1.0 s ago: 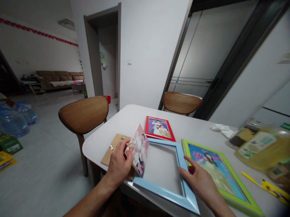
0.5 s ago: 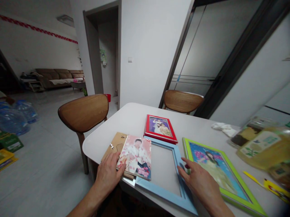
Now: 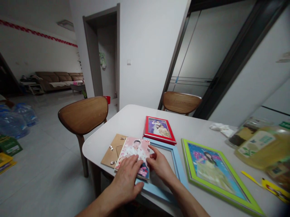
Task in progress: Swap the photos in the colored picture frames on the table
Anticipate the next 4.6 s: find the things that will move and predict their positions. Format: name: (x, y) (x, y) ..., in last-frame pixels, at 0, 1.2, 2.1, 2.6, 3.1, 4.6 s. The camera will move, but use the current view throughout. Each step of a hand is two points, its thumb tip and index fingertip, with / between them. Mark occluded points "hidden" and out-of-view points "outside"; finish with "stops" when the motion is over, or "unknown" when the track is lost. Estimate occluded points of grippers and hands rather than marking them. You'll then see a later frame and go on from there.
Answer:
pink photo with cream paper back: (135, 157) (163, 165) (162, 164) (162, 164) hidden hidden
brown backing board of the blue frame: (117, 153) (117, 153) (120, 153) (138, 156) (162, 164) (160, 163)
left hand: (139, 184)/(144, 162) (154, 194)/(154, 173) (109, 174)/(113, 157) (133, 176)/(131, 154) (160, 191)/(157, 171) (154, 196)/(151, 181)
right hand: (148, 158)/(147, 145) (172, 158)/(170, 150) (122, 173)/(124, 161) (151, 176)/(148, 164) (177, 188)/(174, 177) (170, 166)/(169, 162)

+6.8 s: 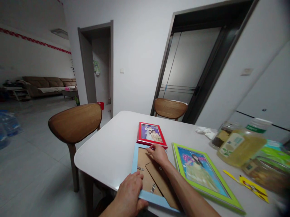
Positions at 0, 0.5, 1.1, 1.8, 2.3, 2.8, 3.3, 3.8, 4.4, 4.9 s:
light blue picture frame: (154, 172) (168, 161) (203, 161) (202, 170) stops
pink photo with cream paper back: hidden hidden (203, 160) (202, 169) stops
brown backing board of the blue frame: (153, 172) (166, 153) hidden hidden hidden hidden hidden hidden hidden hidden
large red picture frame: (151, 133) (151, 133) (151, 133) (152, 133) (149, 145) (148, 169) (148, 173) stops
purple photo with cream paper back: (151, 133) (151, 133) (151, 133) (152, 132) (149, 144) hidden hidden hidden hidden hidden
brown backing board of the large red frame: hidden hidden hidden hidden hidden (148, 166) (148, 170) stops
left hand: (145, 206)/(144, 181) (161, 184)/(159, 185) (192, 171)/(184, 153) (151, 153)/(145, 147) (142, 151)/(143, 150) (159, 198)/(166, 183) (151, 196)/(158, 182) (131, 173)/(133, 156) (129, 172)/(131, 157) (129, 172)/(131, 157)
right hand: (150, 147)/(151, 147) (167, 168)/(159, 168) (220, 163)/(219, 159) (159, 149)/(158, 141) (148, 159)/(146, 154) (168, 154)/(164, 146) (163, 174)/(162, 163) (160, 170)/(156, 167) (141, 161)/(140, 159) (143, 155)/(143, 155)

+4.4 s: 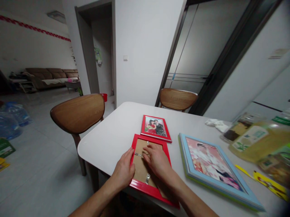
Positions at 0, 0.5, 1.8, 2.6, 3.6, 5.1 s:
purple photo with cream paper back: hidden hidden hidden (152, 164) (155, 158) (132, 155)
brown backing board of the large red frame: (149, 165) (150, 164) (149, 163) (119, 148) (113, 155) (113, 155)
left hand: (132, 164)/(135, 149) (132, 164)/(135, 149) (133, 164)/(135, 149) (111, 146)/(110, 149) (173, 188)/(166, 157) (133, 178)/(139, 157)
right hand: (145, 153)/(144, 152) (147, 148)/(147, 147) (153, 170)/(151, 159) (166, 165)/(166, 156) (171, 155)/(176, 142) (145, 155)/(144, 146)

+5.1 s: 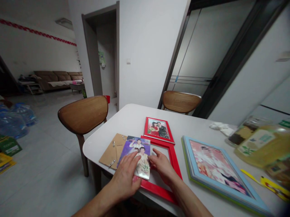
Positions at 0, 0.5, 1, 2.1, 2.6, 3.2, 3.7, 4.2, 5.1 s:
large red picture frame: (158, 168) (158, 168) (158, 168) (158, 168) (158, 168) (158, 168) (155, 163) stops
purple photo with cream paper back: (135, 156) (142, 150) (161, 166) (158, 164) (158, 164) hidden hidden hidden hidden
brown backing board of the large red frame: (116, 154) (116, 154) (116, 154) (117, 155) (127, 153) (156, 162) (155, 162) stops
left hand: (136, 178)/(142, 157) (139, 152)/(140, 144) (143, 173)/(144, 155) (111, 175)/(114, 155) (123, 171)/(124, 153) (152, 181)/(151, 169) (151, 196)/(148, 170) (150, 192)/(146, 180) (149, 193)/(145, 180)
right hand: (148, 156)/(147, 148) (156, 149)/(153, 144) (173, 160)/(169, 148) (127, 168)/(129, 158) (139, 173)/(138, 157) (168, 186)/(166, 174) (163, 177)/(161, 165) (165, 180)/(163, 166) (162, 176)/(157, 168)

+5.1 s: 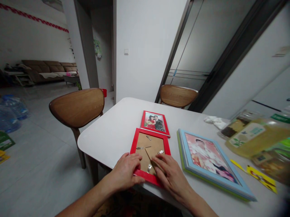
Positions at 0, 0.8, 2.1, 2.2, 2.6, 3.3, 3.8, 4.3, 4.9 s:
large red picture frame: (150, 155) (151, 156) (151, 158) (151, 158) (156, 144) (216, 151) (212, 154) stops
purple photo with cream paper back: hidden hidden hidden hidden hidden (215, 149) (212, 153) stops
brown backing board of the large red frame: (150, 154) (150, 155) (150, 157) (150, 157) (155, 143) hidden hidden hidden hidden
small red picture frame with couple photo: (155, 122) (155, 122) (155, 122) (155, 122) (155, 122) (155, 122) (155, 122) (155, 122) (156, 143)
left hand: (144, 183)/(140, 172) (146, 184)/(141, 172) (147, 188)/(143, 165) (147, 189)/(144, 166) (147, 168)/(142, 166) (207, 163)/(191, 140) (192, 164)/(184, 146) (145, 147)/(143, 136) (155, 166)/(153, 151)
right hand: (157, 167)/(152, 160) (151, 153)/(147, 150) (149, 134)/(150, 136) (151, 134)/(151, 135) (169, 147)/(163, 143) (231, 154)/(229, 146) (228, 153)/(224, 148) (151, 134)/(149, 126) (164, 153)/(166, 143)

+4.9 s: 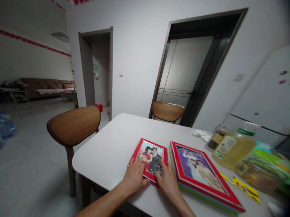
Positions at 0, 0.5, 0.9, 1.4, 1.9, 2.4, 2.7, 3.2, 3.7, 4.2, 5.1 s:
small red picture frame with couple photo: (150, 159) (147, 166) (142, 164) (138, 156) (140, 159) stops
left hand: (150, 184)/(148, 167) outside/(155, 180) (150, 192)/(147, 180) (130, 169)/(124, 156) (131, 177)/(124, 160) (133, 182)/(131, 174) (132, 181)/(130, 174) (132, 182)/(130, 174) (134, 182)/(130, 174) (133, 183)/(130, 174) (134, 181)/(132, 169)

